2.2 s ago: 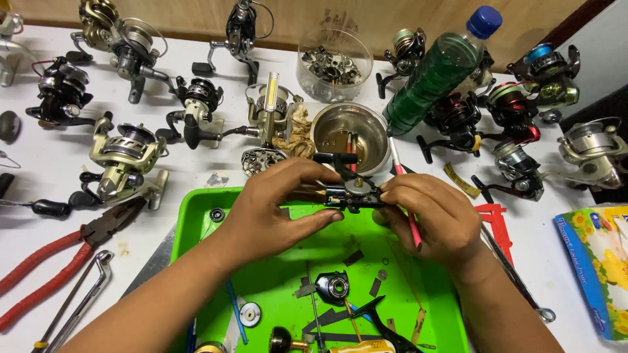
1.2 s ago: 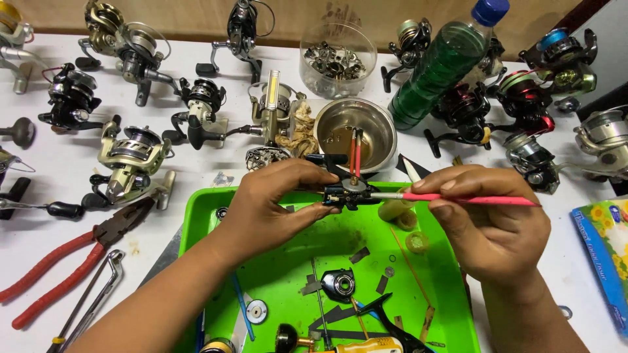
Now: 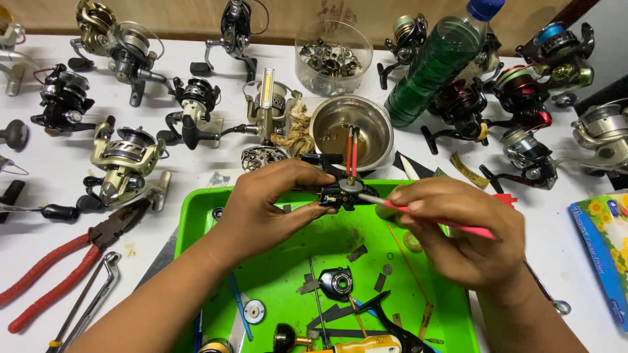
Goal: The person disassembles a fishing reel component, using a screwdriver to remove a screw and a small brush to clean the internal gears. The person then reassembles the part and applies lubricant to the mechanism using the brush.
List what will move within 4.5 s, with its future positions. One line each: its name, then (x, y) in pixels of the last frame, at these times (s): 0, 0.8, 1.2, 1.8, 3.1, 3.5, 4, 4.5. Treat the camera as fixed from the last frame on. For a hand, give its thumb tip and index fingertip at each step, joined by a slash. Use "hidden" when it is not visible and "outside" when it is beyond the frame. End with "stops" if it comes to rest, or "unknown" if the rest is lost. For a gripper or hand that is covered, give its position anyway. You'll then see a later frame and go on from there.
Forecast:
small pink-handled brush: (422, 214) (412, 221) (424, 220) (405, 184) (399, 174) stops
left hand: (329, 210)/(330, 182) (329, 208)/(330, 181) (328, 208)/(328, 181) (329, 206)/(325, 176) (317, 184)/(319, 186) (317, 186)/(319, 181) (318, 185)/(320, 183) (327, 203)/(328, 163)
right hand: (403, 222)/(415, 210) (390, 222)/(397, 214) (406, 218)/(410, 214) (385, 204)/(384, 185) (381, 197)/(386, 184) stops

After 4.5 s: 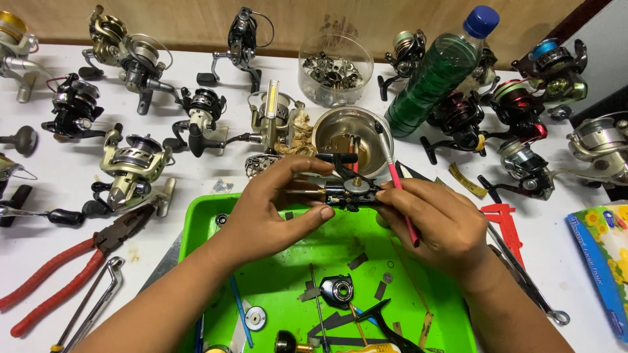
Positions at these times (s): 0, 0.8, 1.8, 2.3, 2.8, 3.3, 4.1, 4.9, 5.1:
opened black fishing reel body: (351, 191) (353, 190) (338, 192) stops
small pink-handled brush: (397, 184) (399, 184) (583, 188) (460, 215) (443, 214) (459, 203) (444, 202) (420, 212) (416, 214)
left hand: (329, 210)/(331, 172) (321, 196)/(321, 189) (321, 215)/(321, 179) (320, 215)/(320, 179) (322, 215)/(323, 179) (323, 213)/(323, 180) (326, 212)/(327, 178) stops
right hand: (379, 208)/(384, 194) (384, 200)/(383, 194) (563, 176)/(546, 178) (450, 222)/(450, 212) (433, 221)/(433, 211) (448, 206)/(461, 195) (422, 207)/(444, 193) (401, 215)/(419, 206) (400, 221)/(417, 210)

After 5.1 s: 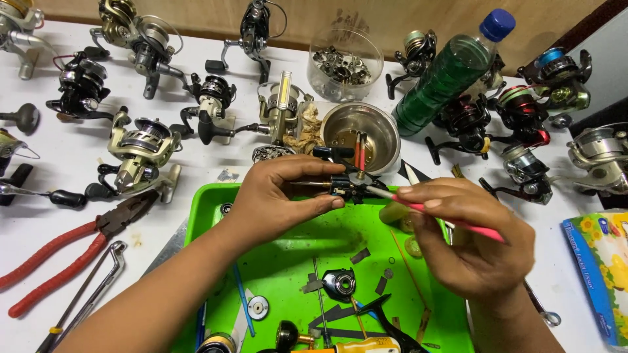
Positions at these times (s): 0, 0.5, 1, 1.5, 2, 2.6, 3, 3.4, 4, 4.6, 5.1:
small pink-handled brush: (432, 210) (417, 216) (433, 208) (421, 214) (424, 213) (421, 219) (424, 221) (431, 219) (473, 208) (421, 192) (415, 196)
left hand: (339, 204)/(341, 171) (338, 201)/(340, 167) (336, 201)/(338, 167) (336, 201)/(337, 167) (336, 202)/(338, 169) (336, 202)/(338, 169) (337, 203)/(338, 169) (337, 204)/(339, 169) (337, 204)/(339, 170) (335, 206)/(336, 172) (322, 171)/(319, 182)
right hand: (414, 216)/(433, 206) (401, 216)/(412, 212) (416, 205)/(432, 207) (401, 216)/(417, 213) (401, 213)/(421, 212) (399, 216)/(417, 217) (401, 218)/(419, 218) (409, 211)/(427, 213) (447, 196)/(454, 199) (391, 203)/(397, 189) (389, 205)/(396, 186)

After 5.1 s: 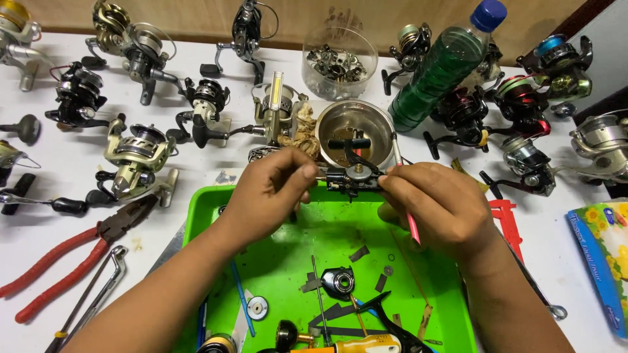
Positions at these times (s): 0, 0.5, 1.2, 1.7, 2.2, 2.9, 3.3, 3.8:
opened black fishing reel body: (353, 178) (353, 176) (352, 178) (352, 178) (351, 178) (344, 181) (347, 188) (347, 191)
small pink-handled brush: (405, 191) (406, 189) (403, 188) (403, 187) (403, 187) (463, 177) (449, 172) (426, 182)
left hand: (312, 170)/(311, 181) (323, 182)/(321, 188) (319, 175)/(317, 190) (320, 178)/(319, 187) (318, 180)/(321, 176) (330, 203)/(327, 174) (333, 208)/(330, 179) (333, 211)/(333, 181)
right hand: (380, 202)/(387, 182) (374, 196)/(387, 179) (376, 200)/(387, 181) (377, 193)/(386, 181) (380, 191)/(386, 181) (434, 168)/(440, 169) (428, 176)/(446, 168) (403, 188)/(415, 175)

